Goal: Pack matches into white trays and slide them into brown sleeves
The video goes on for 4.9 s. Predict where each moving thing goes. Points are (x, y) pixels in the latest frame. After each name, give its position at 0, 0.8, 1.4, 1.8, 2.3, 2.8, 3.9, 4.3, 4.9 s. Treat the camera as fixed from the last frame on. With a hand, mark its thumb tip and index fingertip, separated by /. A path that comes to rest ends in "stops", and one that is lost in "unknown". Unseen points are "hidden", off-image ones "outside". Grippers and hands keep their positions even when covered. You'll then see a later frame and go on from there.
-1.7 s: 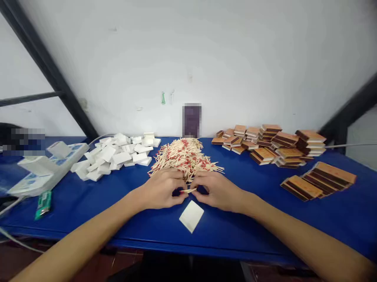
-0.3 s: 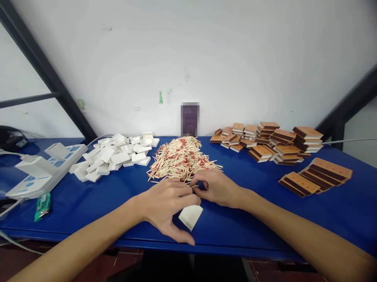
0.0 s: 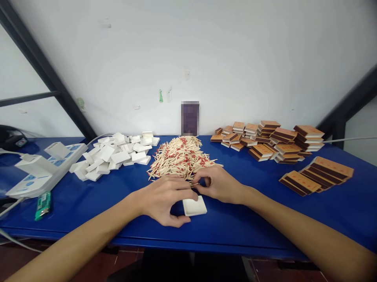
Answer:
small bunch of red-tipped matches: (194, 189) (195, 198) (195, 203) (195, 203) (190, 203) (190, 203) hidden hidden hidden
single red-tipped match: hidden hidden hidden hidden (197, 187) (190, 191) hidden hidden hidden
left hand: (189, 219)/(195, 203) (190, 213)/(188, 196) (181, 180)/(181, 181) (196, 215)/(194, 190) (187, 209)/(188, 195) (177, 172)/(178, 173) (174, 179)/(174, 180) (176, 177)/(175, 177) (177, 185)/(179, 187)
right hand: (197, 186)/(196, 189) (205, 199)/(202, 202) (198, 193)/(197, 195) (195, 187)/(198, 189) (205, 188)/(207, 191) (199, 193)/(202, 196) (193, 185)/(189, 185) (192, 184)/(186, 182) (193, 184)/(193, 187)

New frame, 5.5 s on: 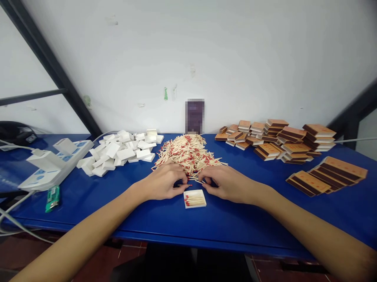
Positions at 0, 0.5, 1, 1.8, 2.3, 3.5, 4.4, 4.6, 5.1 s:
white matchbox tray: (195, 199) (195, 199) (195, 199) (195, 199) (195, 199) (195, 199) (197, 200) (198, 202) (198, 208)
left hand: (188, 186)/(186, 187) (188, 187)/(187, 189) (191, 187)/(195, 182) (191, 188)/(192, 185) (179, 175)/(183, 176) (187, 183)/(188, 187) (173, 180)/(170, 181) (170, 180)/(172, 181) (177, 187)/(177, 191)
right hand: (206, 185)/(204, 187) (209, 186)/(215, 189) (205, 188)/(205, 188) (203, 182)/(205, 185) (211, 180)/(215, 178) (205, 175)/(204, 175) (200, 212)/(200, 198) (199, 211)/(201, 197) (198, 197)/(202, 193)

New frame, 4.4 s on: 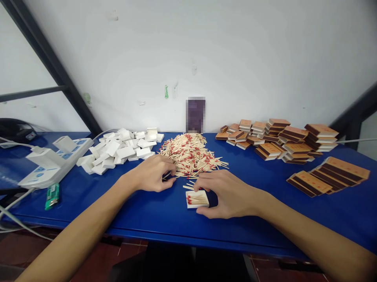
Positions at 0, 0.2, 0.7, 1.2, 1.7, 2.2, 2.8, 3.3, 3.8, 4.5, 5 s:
white matchbox tray: (197, 199) (198, 200) (197, 207) stops
small bunch of red-tipped matches: (189, 186) (189, 186) (189, 186) (191, 185) (193, 184) (194, 186) (195, 188) stops
left hand: (173, 179)/(170, 179) (170, 179)/(172, 180) (177, 186)/(177, 189) (180, 185)/(179, 185) (182, 183)/(186, 188) (184, 189)/(182, 190) (187, 183)/(190, 184) (188, 184)/(189, 186) (184, 184)/(188, 186) (180, 173)/(185, 175) (177, 173)/(179, 175)
right hand: (199, 211)/(200, 197) (199, 210)/(201, 196) (198, 196)/(202, 192) (196, 187)/(199, 188) (198, 186)/(200, 188) (199, 189)/(207, 188) (199, 188)/(199, 193) (200, 189)/(193, 190) (199, 190)/(197, 190) (198, 187)/(198, 188) (200, 180)/(199, 182)

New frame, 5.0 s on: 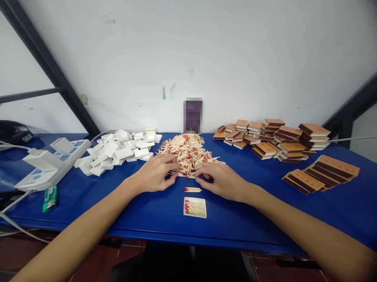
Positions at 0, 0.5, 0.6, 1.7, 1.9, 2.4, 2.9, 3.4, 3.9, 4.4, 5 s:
left hand: (175, 173)/(177, 175) (177, 176)/(177, 177) (177, 176)/(177, 178) (178, 180)/(180, 181) (180, 179)/(178, 179) (181, 179)/(180, 179) (180, 181)/(183, 182) (178, 181)/(178, 181) (183, 181)/(172, 185) (179, 179)/(186, 184) (176, 183)/(178, 185)
right hand: (198, 180)/(197, 181) (200, 180)/(200, 183) (200, 180)/(202, 183) (202, 179)/(204, 182) (202, 179)/(204, 182) (204, 178)/(205, 181) (206, 180)/(206, 181) (205, 179)/(206, 181) (201, 182)/(204, 185) stops

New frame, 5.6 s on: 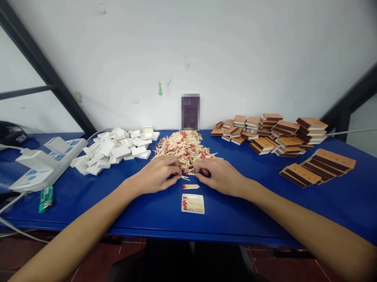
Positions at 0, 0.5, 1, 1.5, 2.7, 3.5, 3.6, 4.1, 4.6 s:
small bunch of red-tipped matches: (190, 186) (190, 186) (190, 186) (190, 186) (188, 183) (189, 180) (189, 181) (190, 179) (186, 180)
left hand: (179, 176)/(180, 177) (188, 177)/(186, 178) (178, 169)/(179, 174) (188, 187)/(185, 181) (183, 181)/(180, 181) (186, 184)/(185, 183) (186, 183)/(184, 183) (186, 182)/(185, 182) (183, 181)/(184, 181)
right hand: (199, 174)/(201, 177) (196, 174)/(197, 177) (192, 179)/(194, 181) (194, 179)/(195, 182) (191, 184)/(190, 182) (190, 182)/(189, 182) (190, 182)/(188, 182) (190, 181)/(186, 183) (190, 181)/(187, 187)

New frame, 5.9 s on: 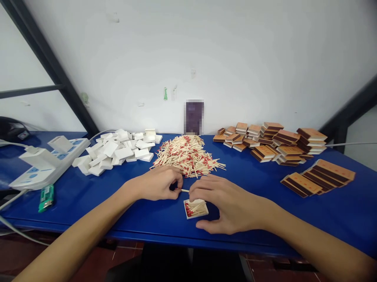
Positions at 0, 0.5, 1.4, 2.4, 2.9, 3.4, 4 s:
left hand: (175, 192)/(177, 193) (173, 192)/(174, 193) (193, 199)/(195, 195) (192, 214)/(187, 195) (174, 166)/(177, 168) (162, 162)/(165, 164) (158, 188)/(148, 189)
right hand: (199, 222)/(194, 208) (200, 216)/(197, 206) (207, 195)/(212, 195) (202, 204)/(205, 198) (202, 190)/(204, 194) (198, 195)/(191, 187) (198, 181)/(196, 182)

